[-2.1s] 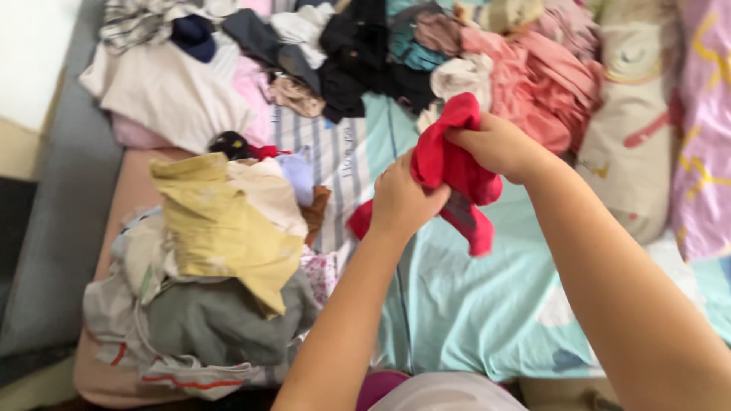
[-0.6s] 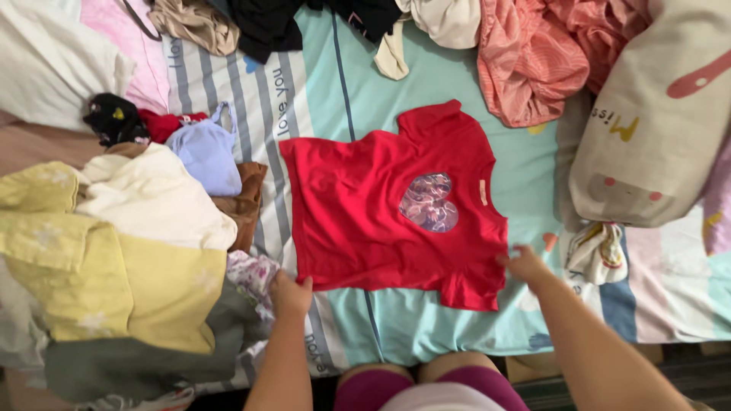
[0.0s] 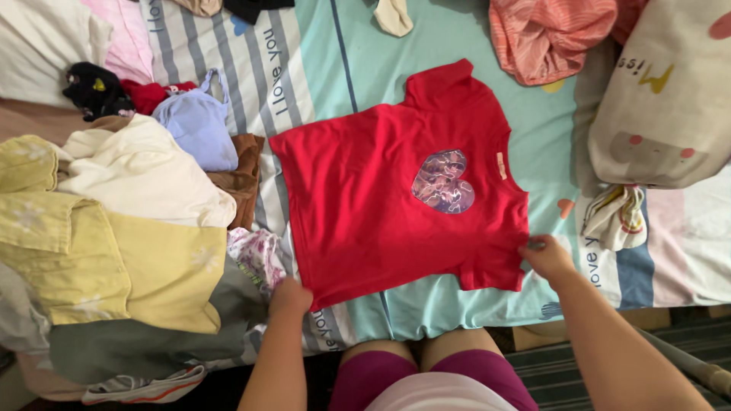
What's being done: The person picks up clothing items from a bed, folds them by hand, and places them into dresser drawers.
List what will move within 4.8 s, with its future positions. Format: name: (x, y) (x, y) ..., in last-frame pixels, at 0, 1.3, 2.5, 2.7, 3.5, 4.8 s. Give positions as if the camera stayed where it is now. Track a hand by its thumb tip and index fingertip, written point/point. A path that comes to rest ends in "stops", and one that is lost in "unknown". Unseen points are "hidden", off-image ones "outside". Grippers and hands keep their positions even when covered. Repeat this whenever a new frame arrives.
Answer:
red T-shirt with heart print: (402, 196) (405, 182) (406, 191) (399, 157) (396, 180) (393, 154)
left hand: (304, 288)/(297, 286) (271, 255)/(260, 237) (262, 179)/(264, 174) (259, 142)/(260, 135) (294, 254)/(284, 260) (282, 168)/(261, 156)
right hand: (521, 249)/(531, 240) (561, 209)/(557, 184) (542, 120)/(537, 123) (530, 80)/(530, 79) (500, 234)/(508, 238) (499, 118)/(514, 105)

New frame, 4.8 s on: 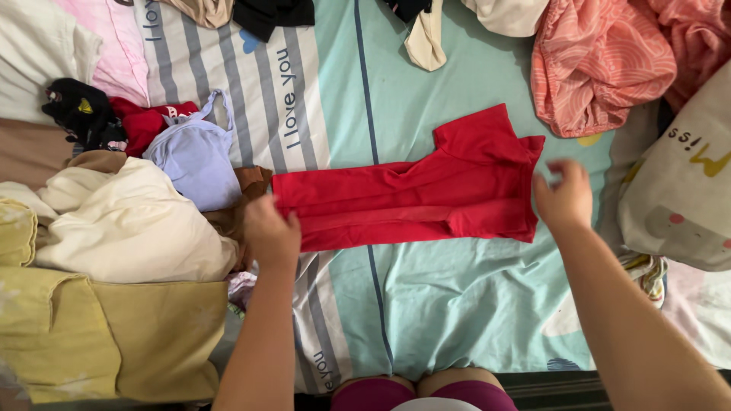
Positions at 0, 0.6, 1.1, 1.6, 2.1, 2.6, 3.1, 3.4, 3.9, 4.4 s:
red T-shirt with heart print: (411, 200) (409, 198) (410, 200) (408, 200) (449, 198) (459, 192) (426, 214) (447, 205) (438, 208) (435, 268)
left hand: (292, 214)/(269, 201) (321, 185)/(324, 184) (297, 246)/(299, 235) (309, 223)/(287, 218) (402, 250)/(399, 220) (399, 227)/(384, 206) (410, 253)/(400, 225) (439, 236)/(433, 199) (426, 232)/(391, 219) (406, 296)/(421, 248)
right hand: (532, 180)/(550, 167) (494, 147)/(500, 138) (531, 236)/(522, 224) (439, 235)/(448, 207) (409, 205)/(404, 195) (385, 218)/(412, 188) (439, 219)/(430, 205) (485, 196)/(480, 187) (455, 219)/(460, 217) (463, 246)/(477, 191)

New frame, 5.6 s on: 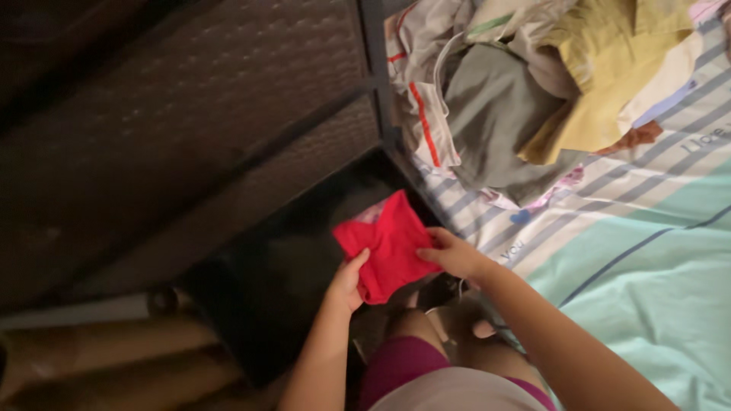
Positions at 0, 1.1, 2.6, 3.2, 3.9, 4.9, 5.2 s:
red T-shirt with heart print: (386, 245) (361, 185) stops
yellow garment with white star print: (605, 69) (605, 69) outside outside outside outside outside
left hand: (368, 247)/(373, 239) (413, 188)/(411, 178) outside outside outside outside outside
right hand: (420, 249)/(421, 232) (461, 170)/(459, 165) outside unknown

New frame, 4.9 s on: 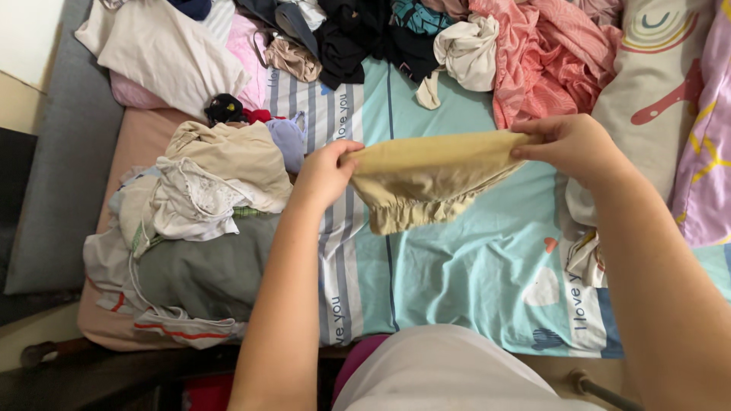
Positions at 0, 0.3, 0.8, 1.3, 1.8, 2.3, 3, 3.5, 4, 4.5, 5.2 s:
yellow garment with white star print: (432, 177) (435, 173) (421, 221) (397, 184) (402, 205) (398, 205) (402, 213) (336, 210) (275, 310) outside outside
left hand: (356, 163)/(356, 142) (355, 169)/(351, 157) (351, 197)/(345, 196) (350, 160)/(347, 155) (348, 231)/(352, 229) (361, 201)/(364, 189) (373, 193)/(375, 183) (318, 258)/(338, 238) (294, 357)/(288, 342) outside outside
right hand: (519, 150)/(516, 126) (522, 162)/(525, 150) (497, 182)/(494, 190) (453, 153)/(454, 150) (449, 237)/(448, 235) (421, 205)/(424, 184) (396, 210)/(396, 209) (354, 204)/(342, 205) (281, 297)/(267, 297) outside outside/(266, 405)

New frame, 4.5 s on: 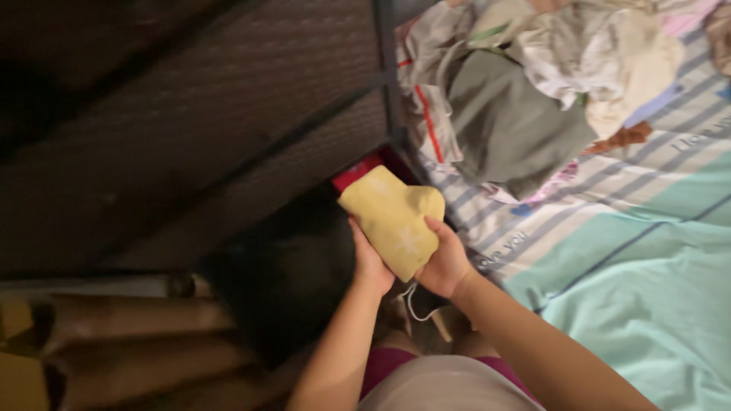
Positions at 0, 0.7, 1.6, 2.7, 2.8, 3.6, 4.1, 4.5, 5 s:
yellow garment with white star print: (394, 219) (383, 224) (401, 224) (409, 219) stops
gray-green shorts: (514, 123) (514, 123) (514, 123) (503, 123) (537, 125) outside outside outside outside
left hand: (348, 219)/(391, 206) (376, 227)/(383, 225) (407, 242)/(406, 225) (504, 194)/(501, 185) (527, 201)/(511, 162) outside outside outside outside
right hand: (431, 216)/(398, 214) (423, 231)/(424, 227) (441, 221)/(436, 217) (574, 142)/(561, 150) (627, 132)/(603, 134) outside outside outside outside

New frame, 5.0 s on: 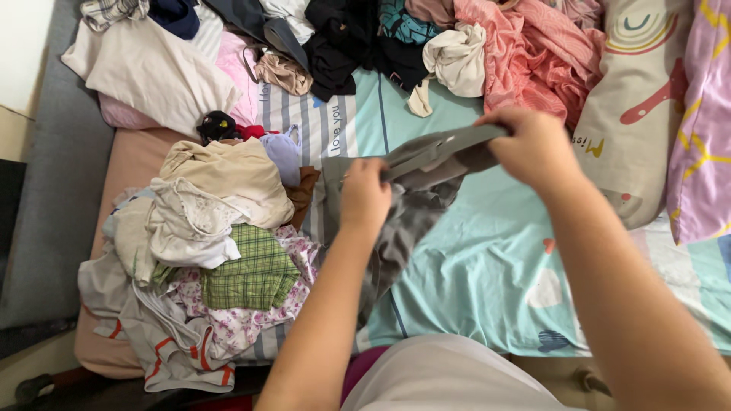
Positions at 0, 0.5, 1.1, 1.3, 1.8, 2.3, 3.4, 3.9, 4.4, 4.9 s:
gray-green shorts: (411, 200) (450, 204) (430, 213) (429, 215) (417, 241) (416, 238) (468, 130) (443, 181) (423, 202) (421, 196)
left hand: (384, 181)/(385, 167) (404, 168)/(401, 160) (423, 191)/(406, 185) (403, 177)/(401, 173) (416, 214)/(420, 205) (413, 223)/(417, 214) (301, 198)/(301, 181) (280, 212)/(282, 201) (315, 251)/(302, 230) (402, 181)/(406, 177)
right hand: (496, 143)/(480, 127) (514, 166)/(510, 141) (452, 151)/(474, 137) (453, 169)/(460, 158) (429, 227)/(430, 217) (437, 214)/(444, 204) (647, 11)/(667, 6) (574, 95)/(575, 86) (516, 126)/(502, 114) (450, 155)/(466, 149)

